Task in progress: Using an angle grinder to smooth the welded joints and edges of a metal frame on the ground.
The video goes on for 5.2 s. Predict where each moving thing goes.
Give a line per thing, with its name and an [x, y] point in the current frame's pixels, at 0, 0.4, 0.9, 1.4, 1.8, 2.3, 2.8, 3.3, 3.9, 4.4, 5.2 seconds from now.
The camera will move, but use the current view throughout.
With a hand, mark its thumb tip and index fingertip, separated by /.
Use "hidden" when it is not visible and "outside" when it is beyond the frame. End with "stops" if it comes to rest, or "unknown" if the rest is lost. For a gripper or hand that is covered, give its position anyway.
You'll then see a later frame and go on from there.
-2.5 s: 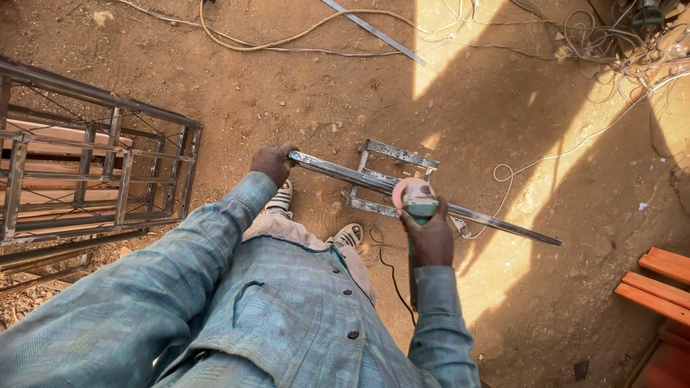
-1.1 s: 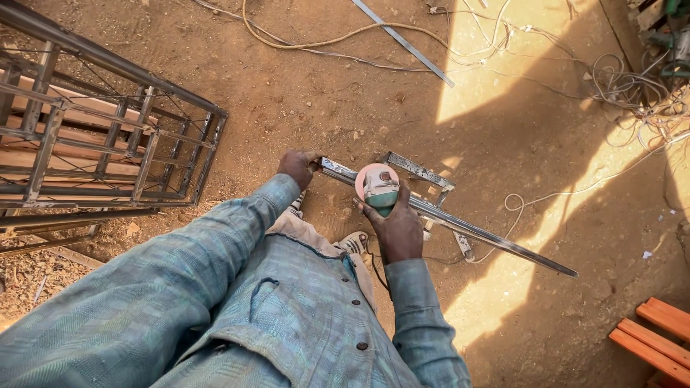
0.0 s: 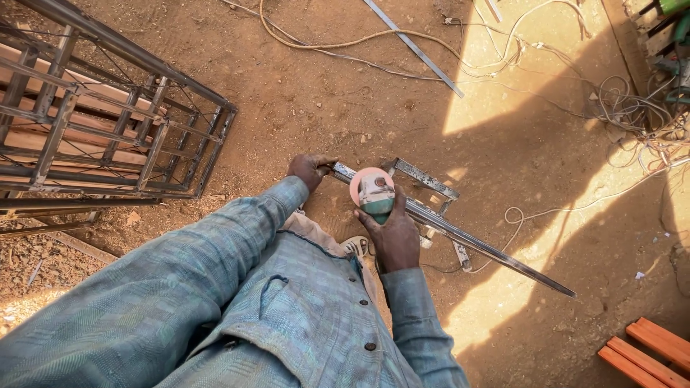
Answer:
green angle grinder: [376, 198] [375, 197] [360, 188] [363, 192] [366, 191] [397, 209] [393, 204] [432, 224] [448, 237] [519, 296] [572, 339]
welded steel tube frame: [447, 227] [449, 229] [447, 228] [449, 230] [449, 230] [450, 229] [452, 228] [455, 229] [457, 231] [466, 238] [444, 246]
left hand: [330, 170]/[336, 161] [330, 171]/[335, 160] [329, 172]/[335, 159] [330, 173]/[335, 160] [331, 172]/[337, 160] [331, 170]/[336, 158] [329, 169]/[337, 157] [329, 168]/[335, 156] [324, 170]/[332, 159] [379, 203]/[392, 190] [446, 279]/[466, 240]
right hand: [354, 207]/[396, 186] [352, 208]/[394, 185] [336, 202]/[378, 175] [342, 204]/[383, 178] [344, 202]/[385, 178] [376, 210]/[414, 196] [370, 209]/[412, 195] [412, 224]/[450, 218] [431, 234]/[466, 232] [502, 282]/[533, 286] [567, 333]/[583, 334]

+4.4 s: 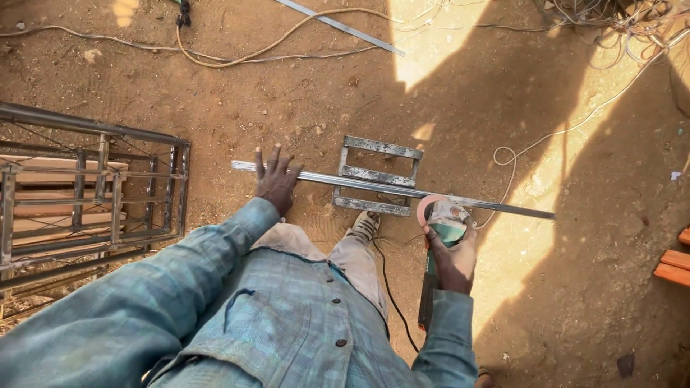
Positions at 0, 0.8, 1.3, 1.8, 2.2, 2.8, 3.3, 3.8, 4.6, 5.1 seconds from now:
green angle grinder: [444, 228] [536, 257] [543, 249] [540, 245] [568, 248] [520, 238] [571, 250] [524, 242] [534, 244] [551, 270]
welded steel tube frame: [394, 190] [375, 205] [375, 201] stops
left hand: [292, 184]/[300, 167] [393, 238]/[396, 192] [393, 233]/[395, 188] [394, 233]/[393, 191] [397, 233]/[395, 192] [391, 233]/[388, 193] [396, 233]/[392, 194] [390, 232]/[389, 192] stops
right hand: [417, 220]/[461, 214] [524, 252]/[550, 248] [527, 247]/[553, 236] [526, 245]/[555, 235] [552, 241]/[582, 240] [506, 245]/[530, 226] [556, 244]/[587, 243] [508, 248]/[538, 228] [521, 249]/[542, 234] [559, 241]/[573, 244]

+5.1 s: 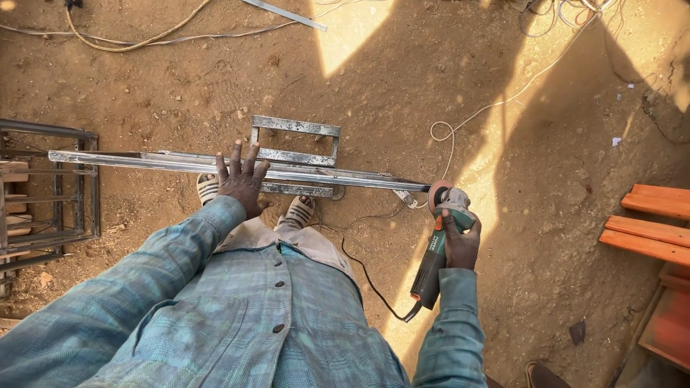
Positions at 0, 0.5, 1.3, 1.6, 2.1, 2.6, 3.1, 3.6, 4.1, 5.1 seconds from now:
green angle grinder: [441, 237] [420, 239] [416, 259] [408, 287] [400, 310] [386, 247] [362, 175] [349, 159] [354, 157] [377, 163]
welded steel tube frame: [246, 169] [245, 172] [250, 168] [253, 174] [261, 171] [277, 141] [278, 132] [284, 126] [288, 127] [291, 131]
left hand: [271, 206]/[265, 165] [270, 209]/[263, 168] [271, 202]/[264, 163] [299, 188]/[297, 174] [326, 186]/[326, 173] [270, 147]/[268, 107] [244, 150]/[263, 103] [232, 142]/[262, 97] [237, 145]/[261, 96] [244, 162]/[261, 103]
right hand: [444, 204]/[468, 208] [420, 208]/[441, 211] [422, 230]/[438, 235] [420, 268]/[428, 263] [409, 298]/[415, 296] [378, 227]/[400, 224] [352, 181]/[373, 168] [340, 168]/[359, 152] [343, 167]/[362, 153] [366, 168]/[386, 154]

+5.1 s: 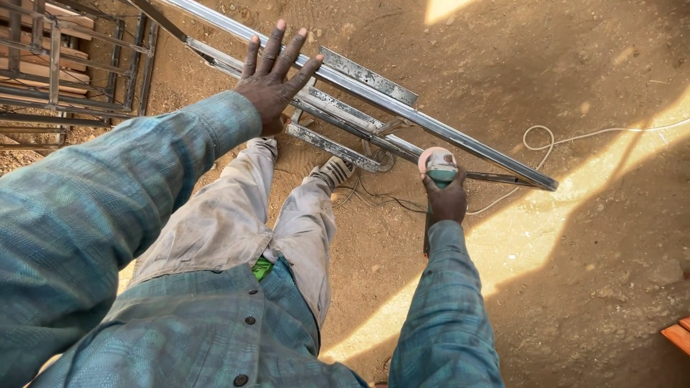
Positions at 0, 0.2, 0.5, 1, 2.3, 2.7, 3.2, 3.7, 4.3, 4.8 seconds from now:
green angle grinder: [440, 172] [447, 193] [398, 190] [443, 203] [391, 193] [435, 205] [383, 178] [346, 151] [303, 111] [311, 112]
welded steel tube frame: [347, 105] [346, 103] [345, 102] [345, 103] [342, 112] [338, 113] [313, 96] [296, 84] [299, 83] [303, 86]
left hand: [279, 123]/[320, 56] [281, 126]/[321, 57] [286, 128]/[320, 58] [293, 133]/[323, 60] [283, 138]/[318, 69] [284, 147]/[318, 69] [264, 121]/[297, 60] [184, 79]/[235, 26] [188, 72]/[228, 27] [188, 72]/[232, 28]
right hand: [424, 174]/[456, 165] [440, 180]/[460, 186] [403, 170]/[420, 167] [455, 181]/[467, 187] [401, 171]/[412, 171] [445, 187]/[457, 193] [371, 170]/[399, 167] [331, 149]/[362, 141] [286, 120]/[322, 105] [294, 122]/[326, 107]

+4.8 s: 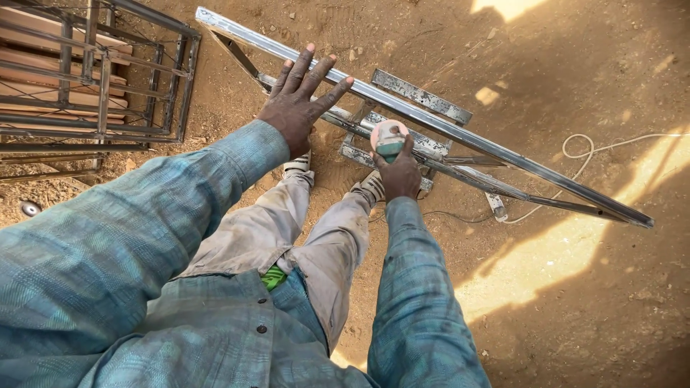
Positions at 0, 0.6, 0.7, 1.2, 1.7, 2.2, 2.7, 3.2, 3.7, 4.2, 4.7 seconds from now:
green angle grinder: [390, 144] [376, 138] [385, 146] [399, 175] [411, 180] [375, 166] [373, 144] [301, 159] [312, 167] [355, 162] [342, 157]
welded steel tube frame: [416, 131] [414, 129] [415, 130] [410, 132] [410, 137] [423, 146] [423, 136] [418, 130] [466, 162] [483, 182] [471, 175]
left hand: [297, 120]/[351, 79] [296, 124]/[349, 79] [296, 130]/[349, 82] [300, 135]/[347, 86] [300, 140]/[348, 89] [281, 122]/[315, 67] [234, 90]/[288, 44] [257, 93]/[273, 75] [319, 124]/[319, 113] [324, 131]/[333, 116] [324, 121]/[342, 105]
right hand: [374, 155]/[405, 138] [359, 150]/[393, 131] [371, 154]/[397, 142] [400, 159]/[419, 153] [415, 165]/[435, 165] [361, 161]/[393, 156] [352, 152]/[388, 139] [281, 151]/[324, 151] [291, 156]/[333, 162] [355, 142]/[381, 155] [338, 134]/[364, 145]

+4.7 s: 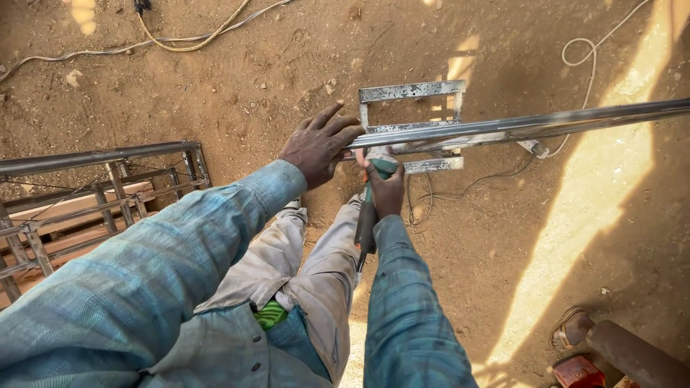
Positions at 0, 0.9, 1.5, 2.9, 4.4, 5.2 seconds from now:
green angle grinder: [376, 177] [381, 171] [334, 173] [352, 191] [364, 201] [359, 203]
welded steel tube frame: [515, 128] [495, 143] [487, 142] [499, 135] [521, 122] [507, 121]
left hand: [354, 154]/[362, 132] [346, 154]/[356, 150] [337, 147]/[356, 146] [349, 144]/[361, 142] [351, 143]/[356, 133] [345, 138]/[349, 130]
right hand: [363, 159]/[389, 156] [363, 174]/[394, 162] [320, 181]/[343, 159] [337, 205]/[362, 182] [355, 188]/[352, 160] [351, 182]/[349, 172]

